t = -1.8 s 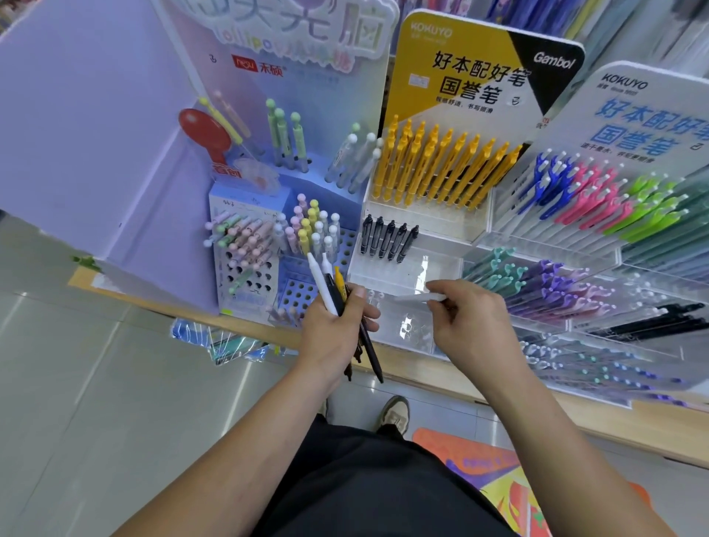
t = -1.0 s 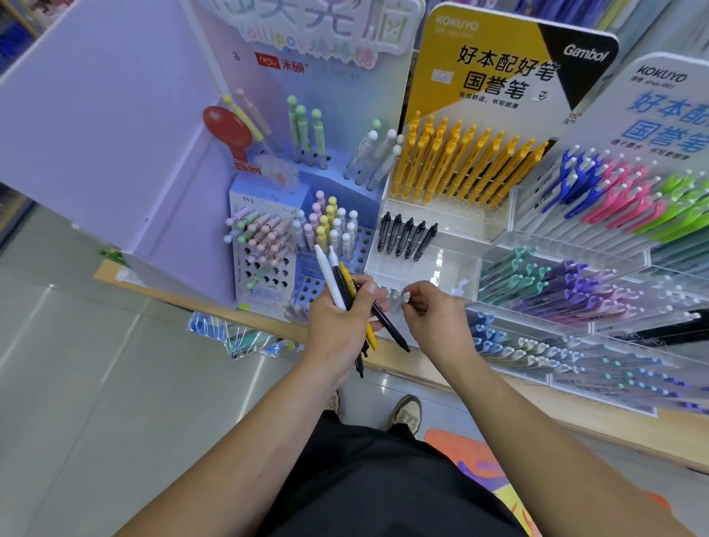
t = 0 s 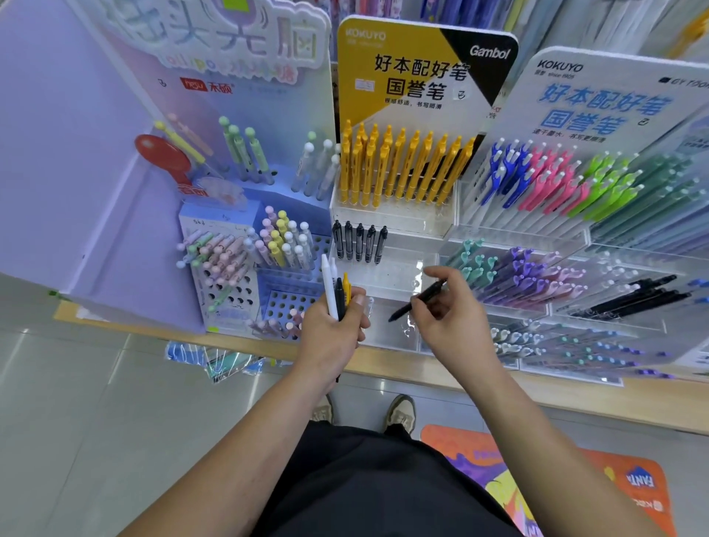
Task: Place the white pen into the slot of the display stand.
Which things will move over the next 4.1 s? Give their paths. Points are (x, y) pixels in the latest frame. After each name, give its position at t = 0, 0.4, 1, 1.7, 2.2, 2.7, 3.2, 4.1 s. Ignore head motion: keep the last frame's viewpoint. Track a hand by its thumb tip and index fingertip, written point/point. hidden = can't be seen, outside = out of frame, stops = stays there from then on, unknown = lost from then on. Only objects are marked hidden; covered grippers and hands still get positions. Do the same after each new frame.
black pen: (417, 300) (393, 304) (381, 304) stops
yellow pen: (347, 293) (338, 296) (344, 318) (380, 284) (425, 204) (417, 165) (418, 172) (421, 170)
black pen: (339, 301) (328, 305) (329, 308) (365, 277) (338, 220) (329, 199) (337, 204) (343, 203)
white pen: (329, 287) (317, 292) (317, 287) (357, 251) (326, 202) (318, 185) (327, 189) (331, 186)
white pen: (335, 272) (322, 277) (321, 272) (368, 233) hidden hidden hidden hidden
left hand: (357, 295)/(364, 296) (348, 299)/(355, 301) (351, 297)/(353, 306) (392, 277)/(399, 280) (358, 212)/(361, 221) (350, 188)/(337, 218) (359, 192)/(355, 213) (362, 188)/(357, 212)
right hand: (416, 302)/(422, 278) (395, 302)/(398, 295) (383, 306)/(383, 305) (395, 259)/(387, 260) (440, 167)/(437, 166) (421, 133)/(422, 125) (434, 140)/(427, 149) (437, 139)/(431, 146)

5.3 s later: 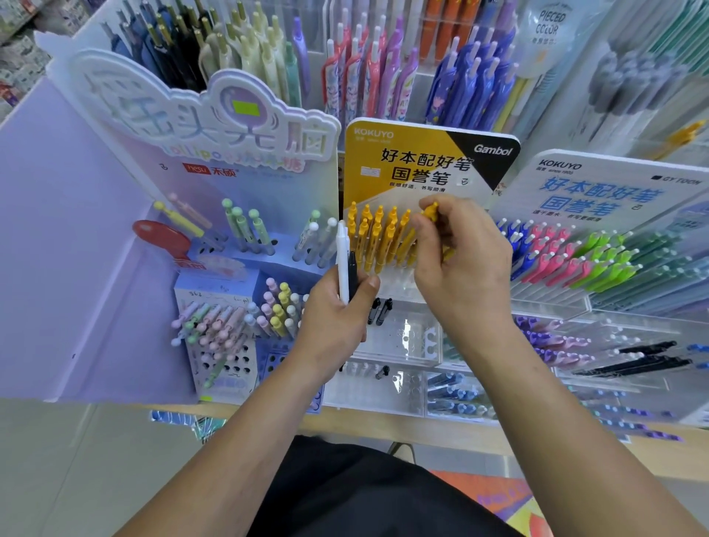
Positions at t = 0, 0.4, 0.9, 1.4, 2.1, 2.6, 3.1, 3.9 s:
yellow pen: (414, 230) (403, 233) (396, 240) stops
black pen: (353, 282) (356, 287) (352, 296) (384, 319) (379, 369) (405, 370) (430, 322) (392, 312)
black pen: hidden hidden (356, 347) (377, 377) (386, 385) (377, 405) (351, 413) (348, 391)
white pen: (343, 266) (345, 262) (333, 263) (374, 278) (335, 327) (318, 331) (336, 328) (320, 318)
white pen: hidden hidden (339, 242) (388, 259) (348, 312) (330, 321) (343, 318) (334, 310)
left hand: (371, 276)/(363, 290) (377, 273)/(371, 285) (376, 280)/(373, 288) (413, 317)/(409, 329) (378, 325)/(389, 348) (354, 324)/(363, 334) (361, 335)/(362, 344) (351, 322)/(366, 337)
right hand: (424, 215)/(427, 207) (399, 225)/(415, 245) (386, 243)/(416, 252) (394, 286)/(376, 292) (392, 390)/(388, 371) (423, 390)/(425, 385) (447, 319)/(440, 313) (389, 312)/(407, 326)

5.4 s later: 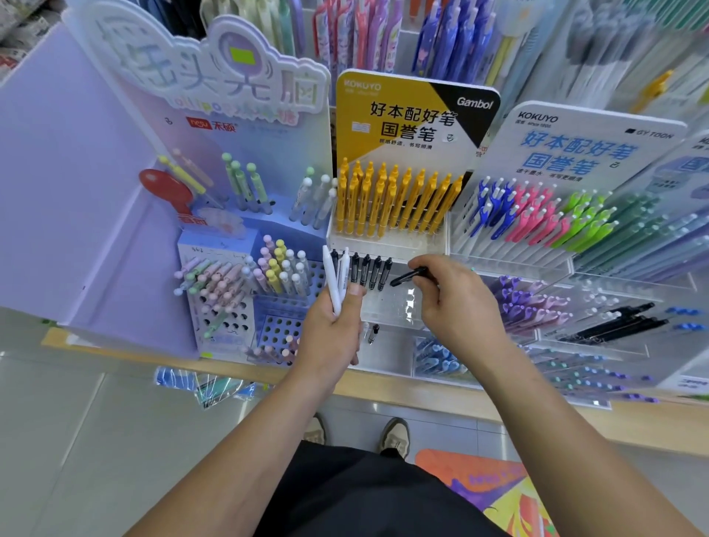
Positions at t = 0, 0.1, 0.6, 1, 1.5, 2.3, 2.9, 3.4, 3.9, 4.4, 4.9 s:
black pen: (373, 332) (373, 332) (373, 332) (373, 332) (373, 332) (383, 322) (350, 266) (341, 272) (333, 277) stops
black pen: (411, 275) (405, 275) (396, 273) stops
white pen: (331, 281) (338, 281) (334, 288) (317, 292) (301, 303) (324, 321) (291, 302) (295, 299) (359, 314) (341, 324) (351, 338)
white pen: (343, 275) (348, 275) (363, 282) (344, 285) (327, 293) (344, 319) (306, 299) (312, 298) (394, 331) (400, 322) (392, 337)
left hand: (355, 282)/(365, 290) (358, 282)/(365, 292) (357, 296)/(376, 298) (345, 298)/(362, 302) (327, 311)/(344, 313) (342, 329)/(347, 331) (308, 308)/(317, 311) (311, 304)/(322, 310) (366, 326)/(378, 333) (343, 337)/(344, 344) (337, 353)/(343, 347)
right hand: (421, 276)/(412, 262) (421, 281)/(408, 264) (400, 273)/(411, 284) (397, 261)/(401, 251) (403, 260)/(407, 275) (382, 315)/(385, 321) (345, 271)/(348, 271) (335, 275)/(350, 294) (404, 309)/(403, 310) (406, 319)/(403, 309) (410, 330)/(400, 321)

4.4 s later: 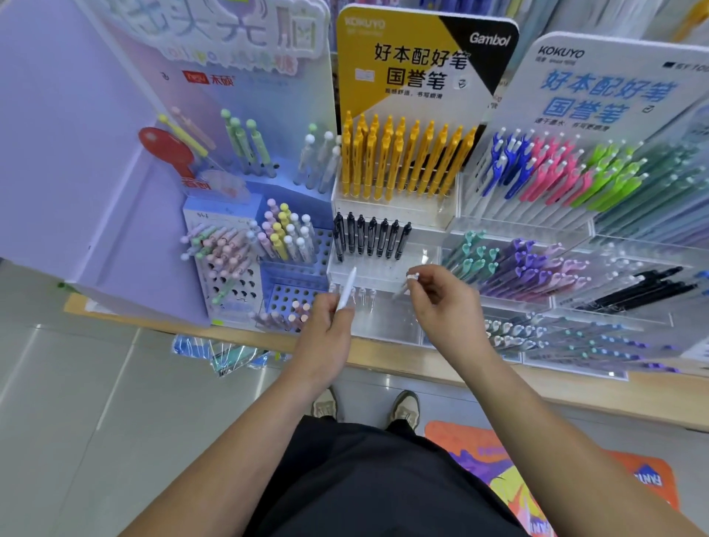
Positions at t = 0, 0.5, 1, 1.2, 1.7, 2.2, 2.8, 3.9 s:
white pen: (347, 290) (357, 304) (351, 325) (360, 316) (367, 308) hidden hidden (379, 313)
white pen: (405, 286) (397, 302) (394, 294) (394, 300) (395, 302) (393, 293) hidden (389, 315)
left hand: (349, 302)/(349, 310) (342, 319)/(348, 313) (355, 327)/(360, 320) (363, 318)/(365, 307) (371, 311)/(365, 304) (379, 302)/(387, 287) (384, 298)/(392, 282) (386, 372)/(397, 342)
right hand: (413, 284)/(410, 275) (417, 296)/(407, 287) (411, 292)/(399, 282) (413, 298)/(402, 288) (404, 304)/(395, 292) (401, 296)/(394, 295) (394, 294)/(386, 290) (448, 391)/(456, 369)

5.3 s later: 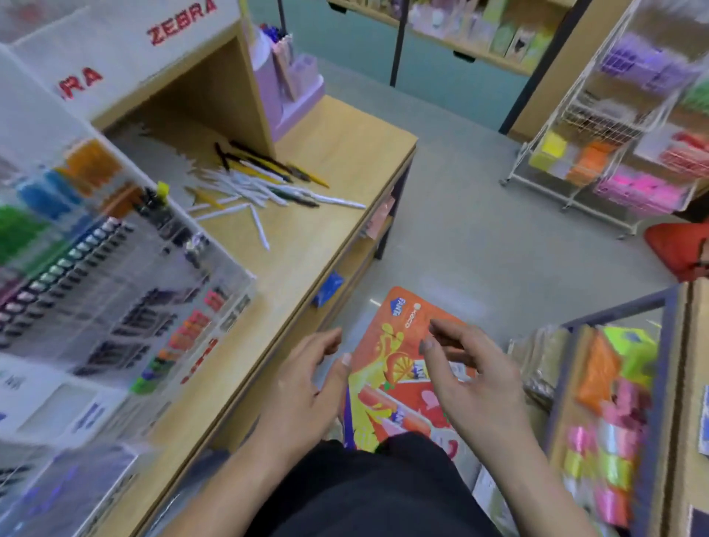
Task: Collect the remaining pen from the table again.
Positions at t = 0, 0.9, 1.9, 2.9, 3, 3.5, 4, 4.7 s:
bunch of white, yellow and black pens: (260, 186) (260, 186) (260, 186) (277, 194) (275, 185) (265, 192) (264, 192) (267, 186)
left hand: (346, 354)/(342, 330) (347, 137)/(336, 134) (251, 192)/(231, 205) (242, 156)/(233, 160) (240, 152)/(232, 158) (294, 219)/(282, 226) (262, 216)/(260, 221) (264, 181)/(250, 197)
right hand: (427, 343)/(427, 326) (395, 138)/(389, 132) (276, 169)/(269, 160) (330, 196)/(335, 190) (327, 183)/(333, 177) (247, 171)/(258, 175) (278, 170)/(272, 164) (265, 165)/(268, 178)

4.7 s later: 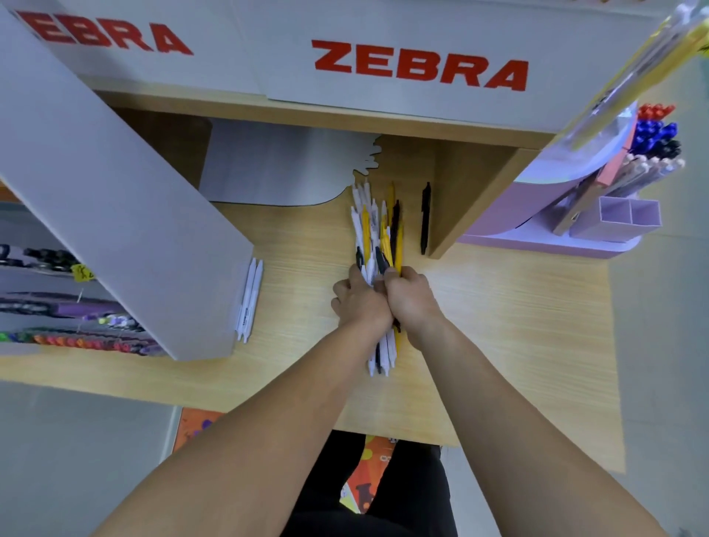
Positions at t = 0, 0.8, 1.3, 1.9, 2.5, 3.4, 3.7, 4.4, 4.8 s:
bunch of white, yellow and black pens: (378, 277) (378, 282) (360, 284) (345, 287) (350, 290) (361, 299) (347, 331) outside outside
small bunch of white and black pens: hidden hidden (389, 310) (394, 303) (416, 330) (413, 313) (432, 350) (201, 522) outside
left hand: (377, 274)/(354, 263) (403, 263)/(389, 269) (386, 275)/(375, 272) (371, 268)/(358, 273) (371, 275)/(357, 274) (386, 284)/(375, 286) (370, 311)/(360, 320) outside outside
right hand: (388, 270)/(380, 279) (384, 283)/(374, 278) (380, 296)/(368, 286) (385, 299)/(389, 317) (396, 339)/(409, 355) (395, 317)/(401, 343) (412, 331)/(413, 353) outside outside

